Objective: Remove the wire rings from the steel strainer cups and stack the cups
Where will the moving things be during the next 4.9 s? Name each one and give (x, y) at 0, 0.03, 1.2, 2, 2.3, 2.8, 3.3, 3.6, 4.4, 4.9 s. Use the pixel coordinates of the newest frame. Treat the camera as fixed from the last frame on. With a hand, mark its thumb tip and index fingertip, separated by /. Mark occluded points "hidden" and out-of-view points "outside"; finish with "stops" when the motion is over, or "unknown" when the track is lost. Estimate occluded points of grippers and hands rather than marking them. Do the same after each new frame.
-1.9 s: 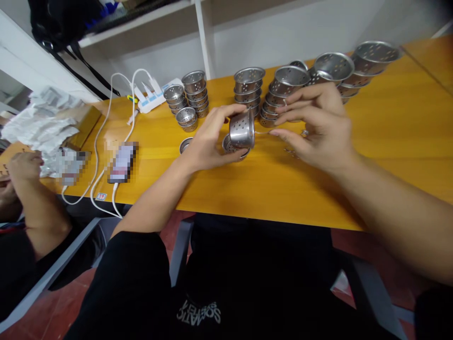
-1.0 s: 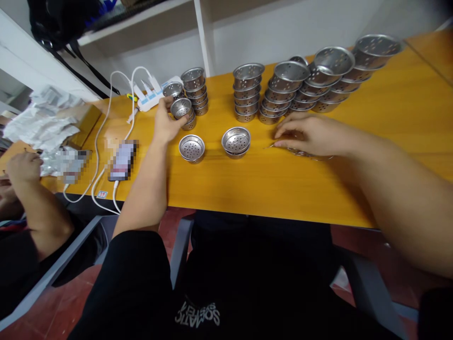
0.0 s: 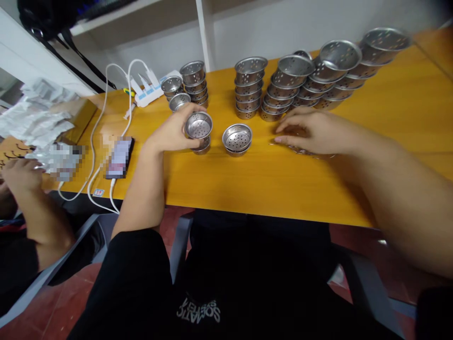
perforated steel strainer cup: (199, 126) (199, 122) (243, 132) (245, 134) (211, 104) (174, 95) stops
thin wire ring: hidden hidden (257, 132) (261, 134) (277, 128) (272, 140) hidden hidden hidden hidden
left hand: (207, 146)/(203, 115) (210, 144)/(203, 110) (247, 151)/(253, 117) (248, 149)/(255, 122) (227, 117)/(207, 81) (190, 101)/(165, 90) (185, 106)/(168, 94) (184, 90)/(164, 80) (249, 152)/(251, 118) (253, 150)/(252, 120)
right hand: (274, 139)/(275, 136) (274, 138)/(274, 135) (255, 153)/(245, 133) (253, 150)/(254, 142) (270, 135)/(261, 122) (269, 144)/(269, 139) (270, 144)/(271, 140) (270, 145)/(272, 139) (247, 160)/(232, 138) (250, 149)/(248, 141)

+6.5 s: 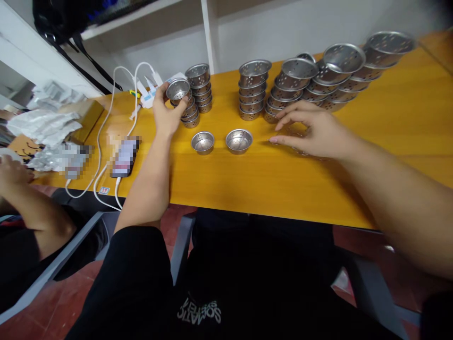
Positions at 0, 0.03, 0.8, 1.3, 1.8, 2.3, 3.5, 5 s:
perforated steel strainer cup: (202, 143) (202, 143) (207, 135) (247, 133) (249, 140) (248, 140) (218, 118) (218, 118)
perforated steel strainer cup: (239, 142) (239, 142) (239, 142) (239, 142) (239, 142) (239, 142) (239, 142) (253, 137)
thin wire ring: hidden hidden hidden (250, 136) (258, 141) (262, 142) (275, 141) hidden
left hand: (186, 100)/(168, 85) (186, 101)/(169, 85) (211, 152)/(209, 121) (247, 159)/(248, 122) (250, 165)/(255, 129) (252, 166)/(258, 130) (226, 121)/(219, 103) (251, 155)/(254, 123)
right hand: (270, 141)/(275, 133) (270, 141)/(275, 133) (273, 145)/(277, 140) (256, 157)/(241, 129) (257, 156)/(250, 148) (258, 158)/(256, 150) (274, 146)/(279, 143) (256, 153)/(261, 148)

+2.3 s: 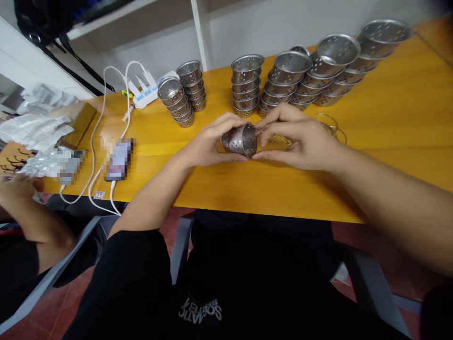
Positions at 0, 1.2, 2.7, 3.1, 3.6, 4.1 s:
perforated steel strainer cup: (241, 140) (211, 117) stops
perforated steel strainer cup: (234, 140) (234, 140) (243, 138) (243, 131) (231, 116) (211, 110)
thin wire ring: (257, 140) (271, 138) hidden hidden hidden hidden
thin wire ring: hidden hidden (253, 137) (255, 132) (262, 136) (270, 142)
left hand: (248, 165)/(253, 127) (221, 119)/(213, 101) (247, 154)/(249, 121) (244, 148)/(246, 118) (236, 137)/(228, 99) (218, 121)/(206, 99)
right hand: (254, 157)/(252, 148) (270, 144)/(275, 139) (252, 151)/(256, 146) (259, 145)/(260, 139) (260, 149)/(260, 144) (267, 148)/(269, 143)

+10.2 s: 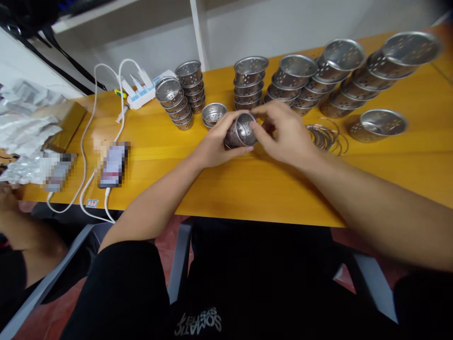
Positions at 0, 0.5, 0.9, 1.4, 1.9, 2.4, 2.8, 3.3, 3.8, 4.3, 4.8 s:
perforated steel strainer cup: (243, 130) (237, 129) (236, 129) (234, 130) (231, 135) (227, 121) (226, 115) (227, 113) (226, 113) (230, 116) (230, 116)
perforated steel strainer cup: (231, 138) (225, 135) (225, 137) (223, 137) (220, 141) (223, 137) (225, 147) (227, 142) (227, 146) stops
thin wire ring: (246, 128) (245, 129) (248, 127) (247, 129) (264, 139) hidden hidden hidden hidden hidden hidden
left hand: (249, 149)/(248, 114) (242, 144)/(244, 110) (239, 141)/(245, 111) (237, 139)/(246, 111) (237, 151)/(234, 120) (231, 136)/(226, 105) (223, 129)/(226, 101) (219, 120)/(229, 107) (228, 117)/(224, 107) (229, 126)/(228, 107) (228, 133)/(226, 104)
right hand: (248, 125)/(242, 122) (241, 141)/(244, 141) (237, 144)/(244, 142) (239, 139)/(245, 142) (250, 130)/(251, 126) (247, 144)/(256, 138) (230, 162)/(221, 155) (230, 161)/(221, 158) (228, 163)/(228, 152) (223, 159)/(238, 151) (230, 165)/(240, 155)

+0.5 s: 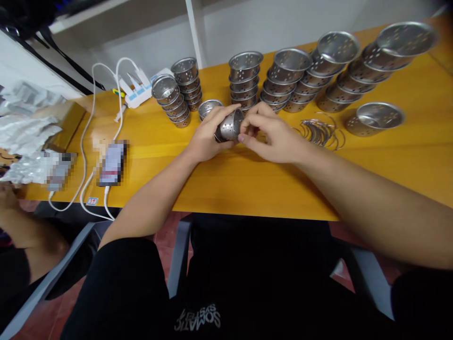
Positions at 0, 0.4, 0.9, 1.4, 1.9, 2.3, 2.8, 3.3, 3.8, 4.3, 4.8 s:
perforated steel strainer cup: (233, 126) (232, 126) (230, 127) (228, 133) (222, 118) (221, 112) (222, 111) (221, 110) (225, 113) (225, 113) (199, 96)
perforated steel strainer cup: (222, 132) (221, 135) (219, 134) (216, 138) (219, 135) (221, 144) (223, 139) (222, 143) (225, 142) (223, 144) (208, 129)
thin wire ring: (241, 126) (243, 124) (242, 126) (259, 135) hidden hidden hidden hidden hidden hidden hidden
thin wire ring: hidden hidden hidden hidden hidden hidden hidden (229, 142) (232, 143) (232, 145) (244, 141)
left hand: (238, 141)/(239, 107) (235, 138)/(241, 108) (233, 136)/(241, 108) (233, 148)/(230, 118) (226, 133)/(222, 103) (218, 126)/(222, 98) (214, 117)/(224, 104) (221, 113)/(219, 104) (223, 123)/(223, 104) (222, 130)/(221, 101) (193, 98)/(203, 92)
right hand: (236, 138)/(239, 138) (232, 140)/(240, 139) (233, 135)/(241, 139) (245, 126)/(247, 122) (243, 141)/(252, 135) (225, 159)/(216, 152) (225, 157)/(217, 155) (223, 160)/(224, 149) (219, 156)/(233, 147) (224, 161)/(235, 151) (235, 149)/(240, 136)

